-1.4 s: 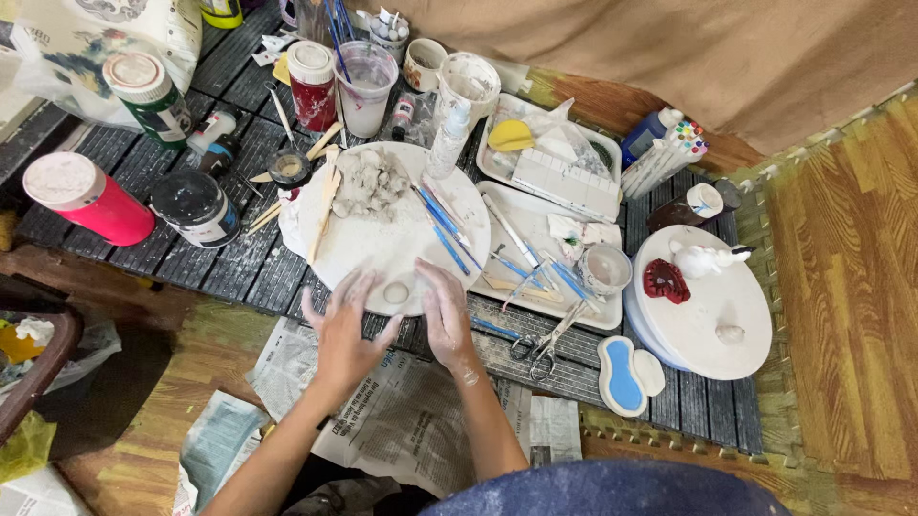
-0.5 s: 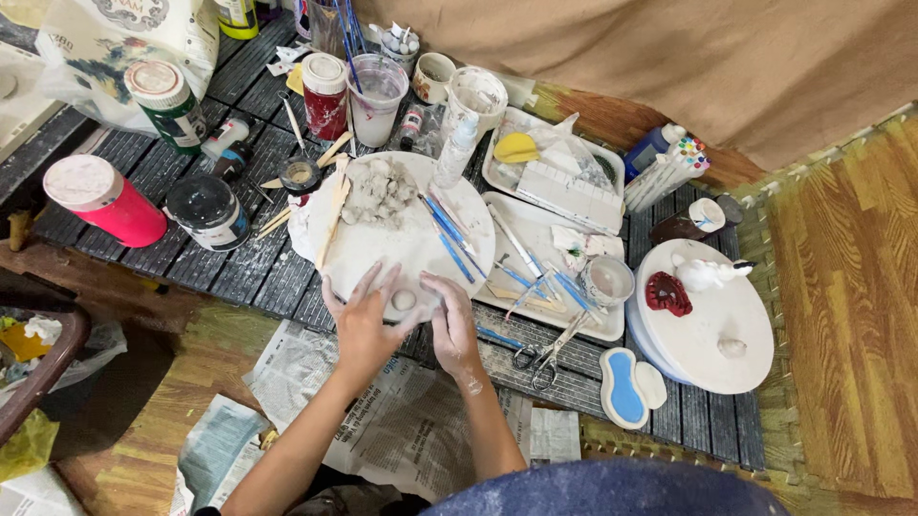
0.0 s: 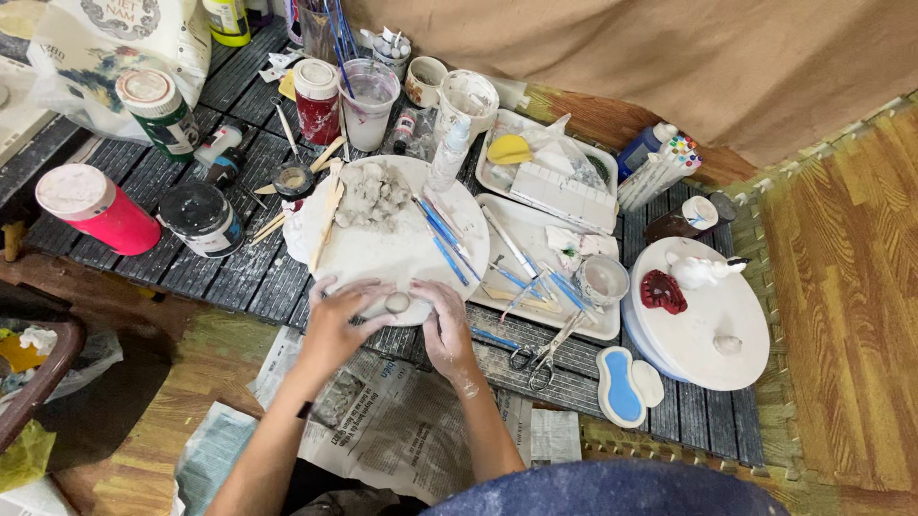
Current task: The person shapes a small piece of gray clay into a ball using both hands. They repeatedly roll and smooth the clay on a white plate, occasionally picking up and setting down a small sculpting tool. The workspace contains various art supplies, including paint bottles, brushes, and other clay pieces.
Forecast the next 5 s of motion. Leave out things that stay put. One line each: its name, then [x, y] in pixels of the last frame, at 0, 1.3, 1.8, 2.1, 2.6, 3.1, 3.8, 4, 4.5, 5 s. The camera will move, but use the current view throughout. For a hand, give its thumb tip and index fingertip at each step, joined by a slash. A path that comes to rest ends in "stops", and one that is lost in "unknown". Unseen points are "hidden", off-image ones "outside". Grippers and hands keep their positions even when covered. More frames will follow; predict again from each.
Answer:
gray clay ball: [397, 302] hidden [391, 306] [411, 329] [414, 340] [417, 343] [419, 345] [419, 345] [422, 342] [429, 338]
left hand: [392, 325]/[392, 291] [413, 342]/[404, 289] [398, 326]/[388, 280] [415, 351]/[407, 295] [419, 364]/[413, 326] [419, 362]/[402, 314] [420, 362]/[410, 327] [423, 357]/[412, 319] [418, 361]/[417, 339] [423, 354]/[389, 322]
right hand: [431, 313]/[414, 288] [429, 314]/[443, 273] [438, 313]/[438, 289] [423, 339]/[422, 315] [427, 346]/[425, 325] [432, 346]/[425, 326] [422, 352]/[421, 328] [423, 359]/[428, 329] [424, 358]/[429, 332] [432, 355]/[438, 326]

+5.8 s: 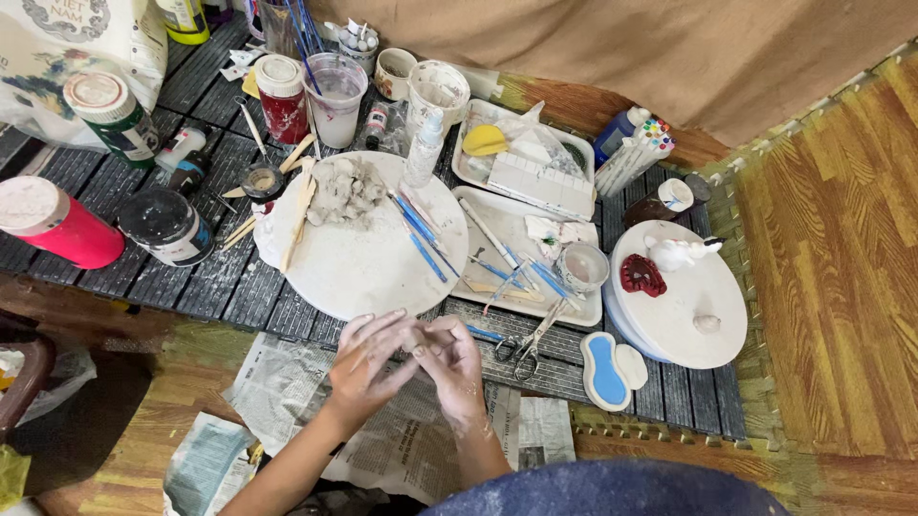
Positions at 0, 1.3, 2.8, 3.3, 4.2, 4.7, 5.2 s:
gray clay ball: [412, 340] [415, 340] [420, 340] [413, 348] [415, 351] [410, 356] [413, 361]
left hand: [423, 353]/[411, 328] [416, 351]/[406, 339] [410, 363]/[407, 337] [425, 369]/[416, 328] [407, 362]/[423, 330] [410, 367]/[416, 318] [397, 363]/[429, 316]
right hand: [414, 343]/[422, 328] [409, 347]/[415, 326] [425, 351]/[436, 340] [413, 352]/[425, 345] [408, 358]/[423, 340] [407, 365]/[422, 338] [406, 366]/[418, 339]

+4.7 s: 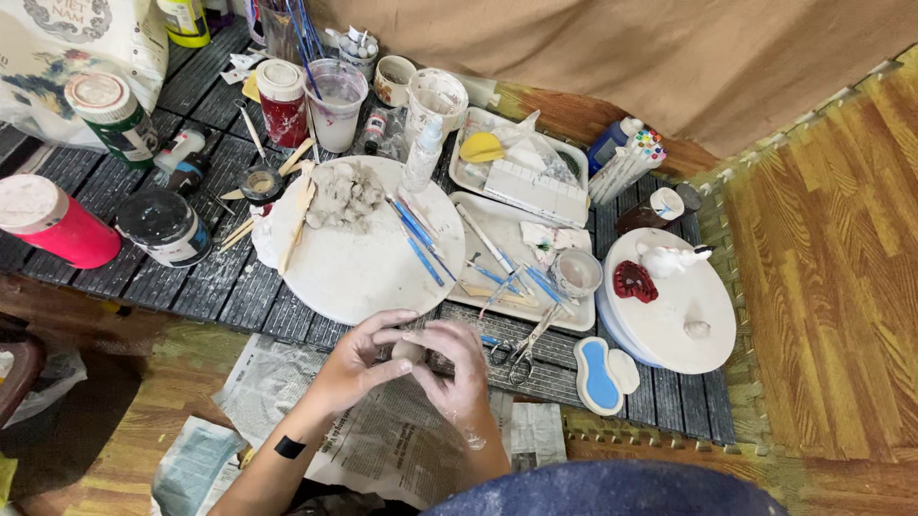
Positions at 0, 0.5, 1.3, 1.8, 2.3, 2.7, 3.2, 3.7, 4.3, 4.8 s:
gray clay ball: [407, 354] [410, 358] [417, 363] [413, 328] [415, 332] [407, 322] [407, 332] [408, 335] [454, 308] [550, 255]
left hand: [407, 365]/[414, 316] [396, 361]/[427, 314] [406, 359]/[434, 303] [419, 359]/[404, 312] [414, 352]/[405, 316] [413, 345]/[398, 308] [409, 356]/[411, 324] [406, 348]/[407, 315] [451, 329]/[458, 284] [479, 305]/[481, 270]
right hand: [404, 363]/[420, 336] [403, 364]/[416, 337] [394, 377]/[412, 331] [419, 337]/[419, 312] [413, 348]/[415, 313] [420, 331]/[415, 307] [412, 342]/[413, 318] [407, 351]/[420, 303] [457, 312]/[452, 294] [544, 265]/[569, 247]

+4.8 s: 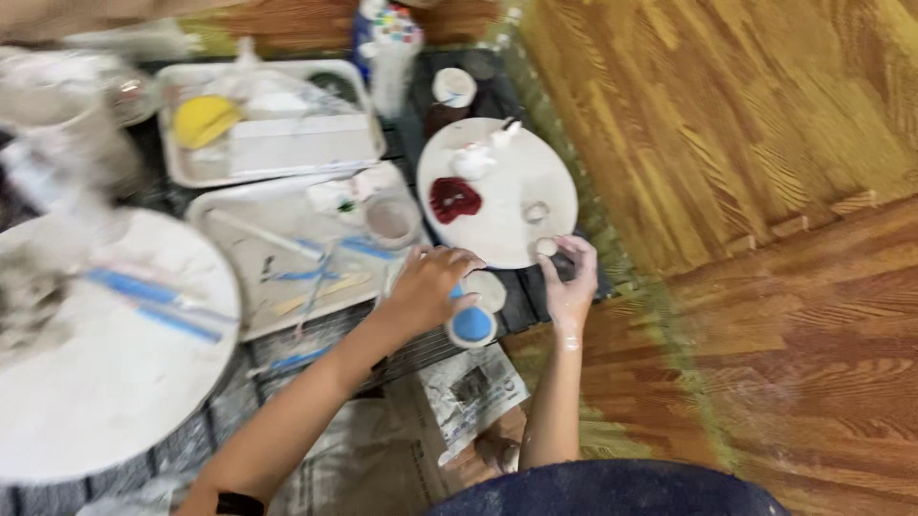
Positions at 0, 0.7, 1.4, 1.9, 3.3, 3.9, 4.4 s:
gray clay ball: [546, 247] [479, 242] [498, 221] [507, 225] [434, 341] [429, 344] [417, 350]
left hand: [474, 300]/[476, 265] [431, 302]/[429, 272] [439, 295]/[441, 259] [445, 299]/[449, 263] [416, 338]/[404, 321] [423, 346]/[419, 310] [414, 346]/[405, 300]
right hand: [541, 257]/[566, 239] [475, 255]/[498, 228] [502, 232]/[509, 216] [507, 232]/[517, 217] [424, 334]/[438, 311] [424, 338]/[432, 319] [414, 347]/[426, 323]

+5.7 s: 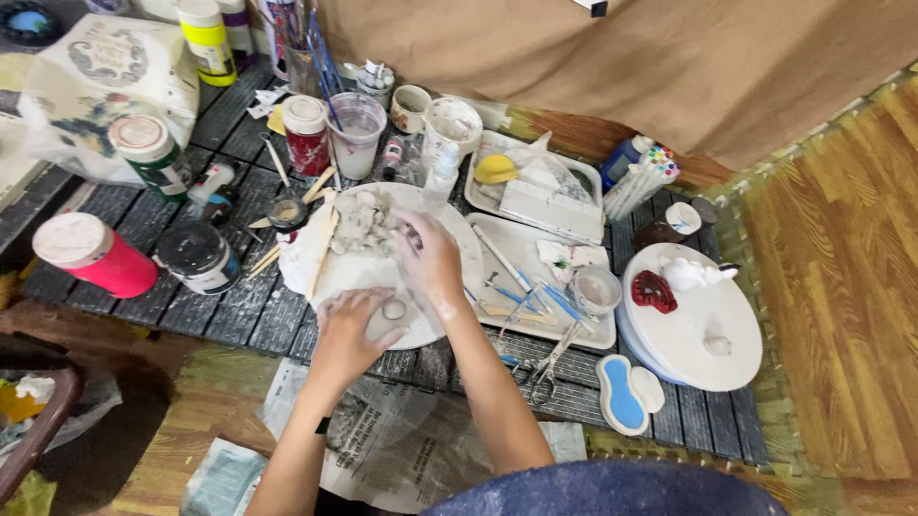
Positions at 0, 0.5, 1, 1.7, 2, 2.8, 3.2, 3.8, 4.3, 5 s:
tiny gray clay piece: hidden [382, 232] [428, 311] hidden hidden hidden hidden hidden hidden hidden
left hand: [402, 334]/[390, 297] [368, 246]/[368, 209] [362, 318]/[351, 284] [370, 319]/[341, 275] [385, 335]/[363, 297] [397, 337]/[379, 305] [396, 327]/[368, 280] [411, 284]/[414, 253] [431, 260]/[428, 235] [411, 261]/[415, 243]
right hand: [398, 240]/[396, 218] [383, 230]/[391, 224] [430, 296]/[423, 295] [402, 311]/[396, 299] [402, 311]/[395, 296] [410, 318]/[399, 295] [411, 314]/[402, 291] [422, 305]/[416, 293] [426, 300]/[425, 293] [425, 304]/[420, 302]

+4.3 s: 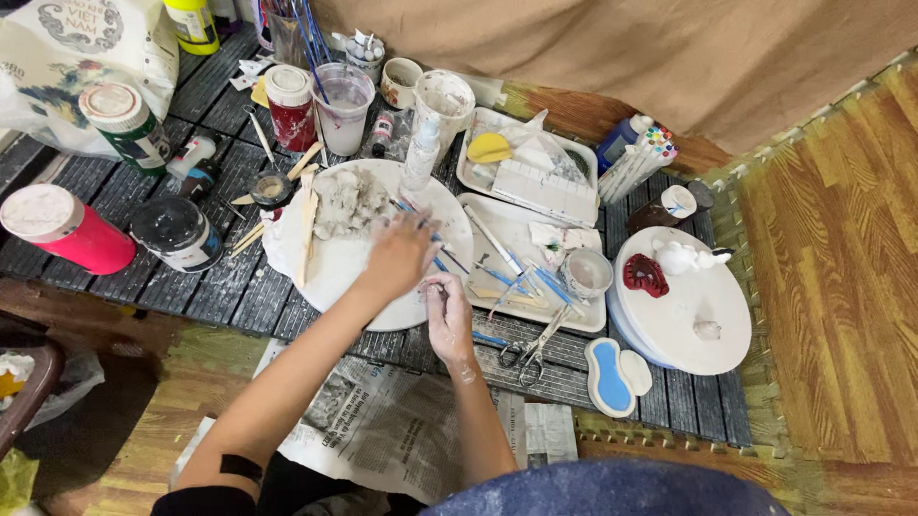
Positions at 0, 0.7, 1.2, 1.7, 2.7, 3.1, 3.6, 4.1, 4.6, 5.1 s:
tiny gray clay piece: hidden hidden [406, 321] hidden hidden [406, 358] [423, 340] [426, 344] [429, 349] [433, 353]
left hand: [437, 248]/[435, 223] [416, 250]/[420, 230] [396, 328]/[396, 306] [361, 305]/[402, 293] [351, 415]/[364, 310] [383, 302]/[437, 291] [383, 305]/[416, 296] [431, 362]/[432, 340] [421, 362]/[426, 344] [426, 366]/[421, 348]
right hand: [431, 290]/[430, 282] [429, 293]/[424, 291] [412, 329]/[419, 313] [384, 362]/[393, 348] [359, 409]/[374, 296] [448, 330]/[442, 292] [422, 347]/[430, 335] [438, 355]/[432, 343] [431, 362]/[435, 336] [434, 360]/[438, 344]

